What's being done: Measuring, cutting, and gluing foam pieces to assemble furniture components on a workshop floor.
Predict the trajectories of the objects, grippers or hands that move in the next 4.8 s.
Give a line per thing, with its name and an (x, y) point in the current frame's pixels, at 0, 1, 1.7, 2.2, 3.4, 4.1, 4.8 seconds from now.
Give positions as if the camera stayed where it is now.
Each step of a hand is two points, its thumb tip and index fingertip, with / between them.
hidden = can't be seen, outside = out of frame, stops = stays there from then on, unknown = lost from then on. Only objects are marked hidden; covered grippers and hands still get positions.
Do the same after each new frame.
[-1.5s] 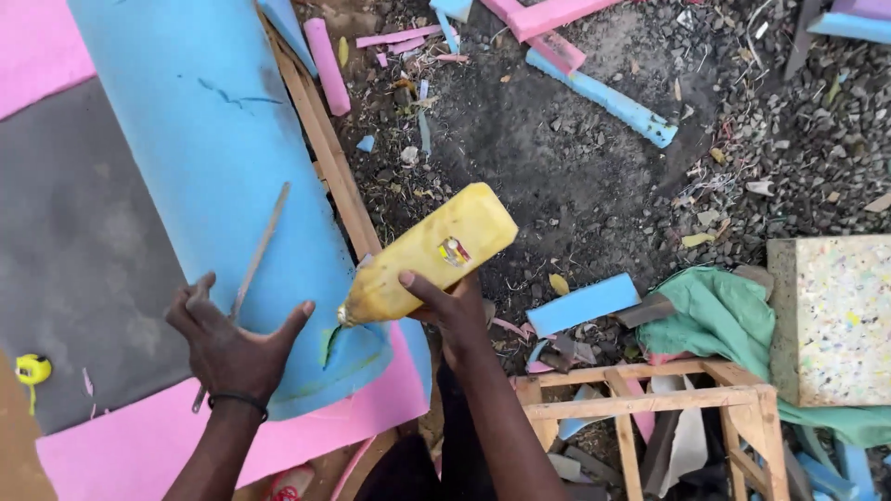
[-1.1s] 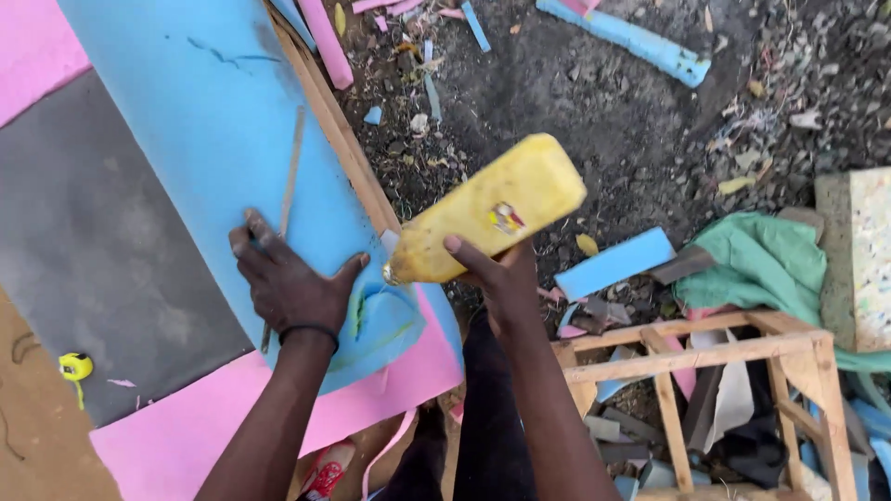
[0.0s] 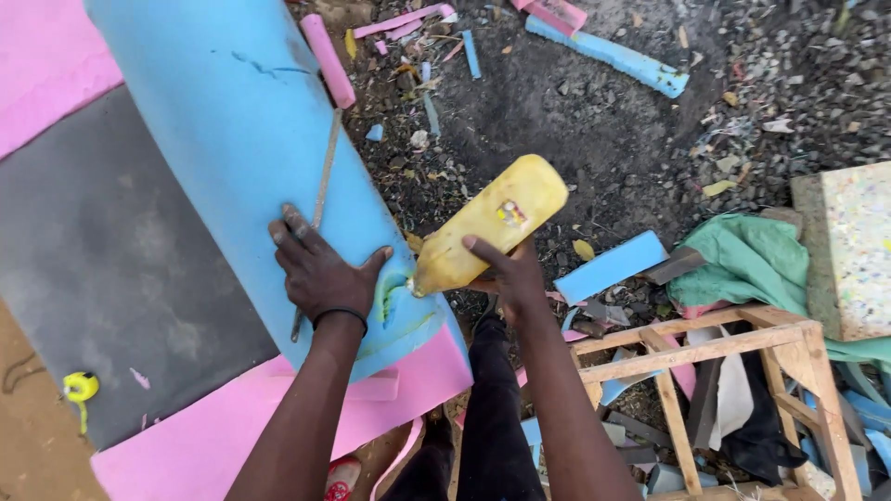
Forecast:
yellow glue bottle: (491, 225) (520, 255) (501, 192) (478, 198) (520, 243) (475, 230) (444, 222)
right hand: (462, 237)/(498, 223) (503, 257)/(525, 254) (465, 210)/(503, 198) (435, 229)/(478, 208) (498, 249)/(526, 245) (456, 236)/(495, 222) (397, 249)/(448, 221)

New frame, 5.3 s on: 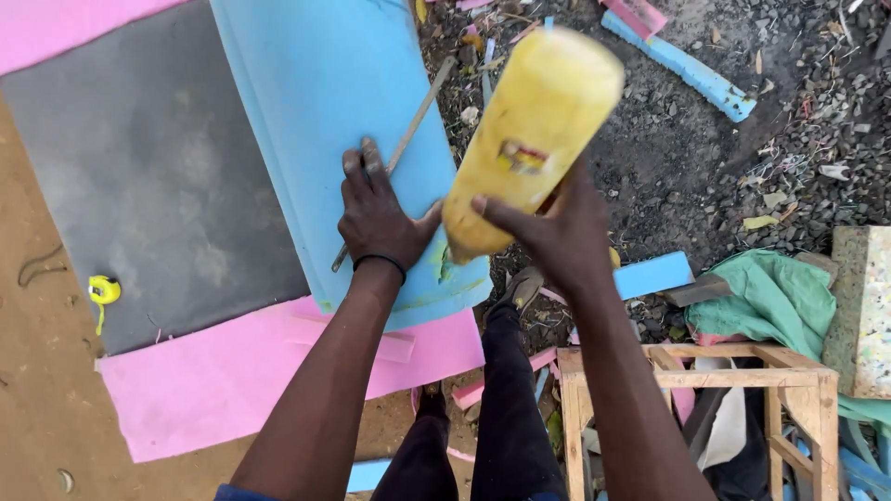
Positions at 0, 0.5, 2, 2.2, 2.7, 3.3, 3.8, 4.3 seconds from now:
yellow glue bottle: (529, 142) (481, 145) (538, 266) (568, 267) (510, 387) outside outside outside
thin metal hacksaw blade: (394, 161) (393, 162) (384, 161) (386, 159) (346, 491) outside outside outside
left hand: (445, 202)/(368, 141) (440, 204)/(369, 143) (433, 200)/(358, 146) (441, 203)/(361, 143) (370, 406)/(338, 373) outside outside outside
right hand: (460, 197)/(528, 161) (439, 207)/(500, 166) (547, 259)/(555, 271) (602, 266)/(563, 259) (550, 395)/(502, 354) outside outside outside

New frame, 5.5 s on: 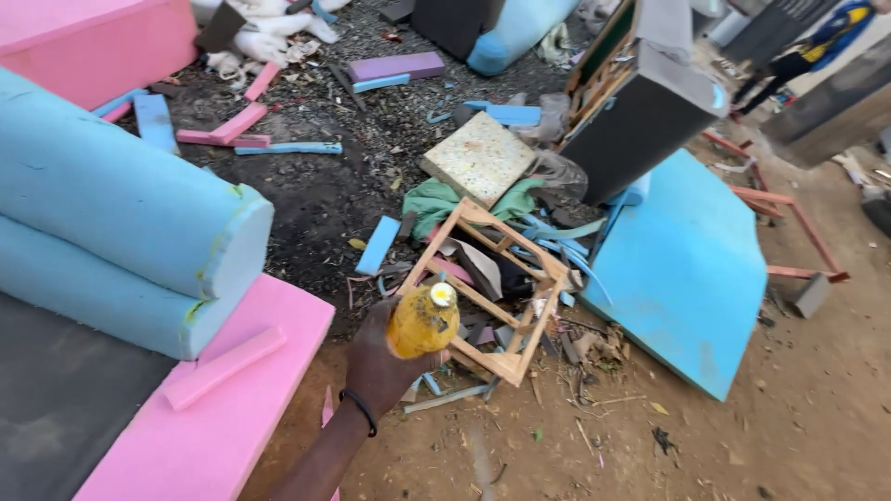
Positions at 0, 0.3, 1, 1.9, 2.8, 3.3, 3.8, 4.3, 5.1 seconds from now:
yellow glue bottle: (423, 321) (520, 489) outside outside hidden hidden hidden outside outside
thin metal hacksaw blade: (561, 441) outside outside (321, 451) hidden hidden hidden outside outside
left hand: (449, 354)/(409, 303) outside/(514, 448) outside unknown

